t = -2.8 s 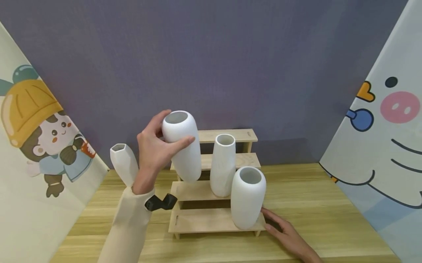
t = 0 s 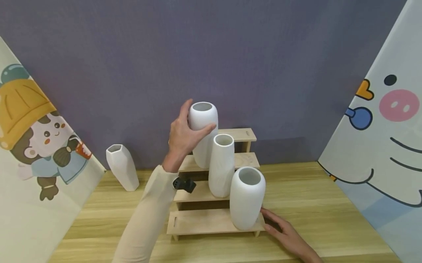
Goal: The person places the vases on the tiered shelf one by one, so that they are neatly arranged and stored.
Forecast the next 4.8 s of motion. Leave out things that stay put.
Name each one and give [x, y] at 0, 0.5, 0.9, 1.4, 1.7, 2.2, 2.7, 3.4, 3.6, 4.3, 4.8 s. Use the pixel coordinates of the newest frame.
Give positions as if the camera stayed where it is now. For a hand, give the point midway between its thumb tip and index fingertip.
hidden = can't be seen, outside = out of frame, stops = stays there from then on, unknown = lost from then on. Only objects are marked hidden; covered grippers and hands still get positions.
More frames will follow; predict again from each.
left hand: [204, 112] [185, 116] [167, 125] [144, 137] [130, 146] [111, 155] [109, 157] [116, 151] [117, 151] [118, 153] [117, 158]

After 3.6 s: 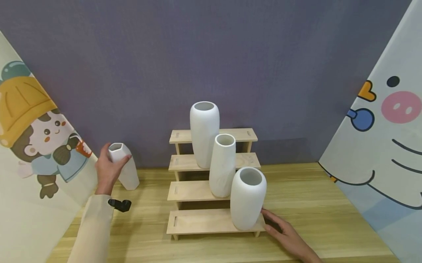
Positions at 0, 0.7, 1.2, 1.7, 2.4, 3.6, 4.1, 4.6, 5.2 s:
faceted white vase with pentagonal mouth: [124, 166] [123, 167] [121, 172] [121, 180] [119, 194] [137, 205] [147, 192] [155, 175] [160, 156]
left hand: [118, 150] [119, 152] [117, 157] [116, 164] [112, 179] [129, 192] [140, 176] [148, 155] [153, 132]

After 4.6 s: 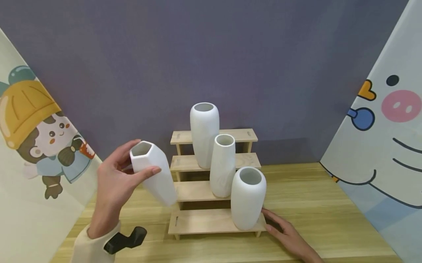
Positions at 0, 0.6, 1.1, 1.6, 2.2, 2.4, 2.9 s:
faceted white vase with pentagonal mouth: [154, 173] [159, 155] [160, 140] [164, 123] [171, 109] [173, 107] [176, 105]
left hand: [149, 156] [154, 133] [159, 115] [161, 94] [169, 80] [171, 78] [176, 77]

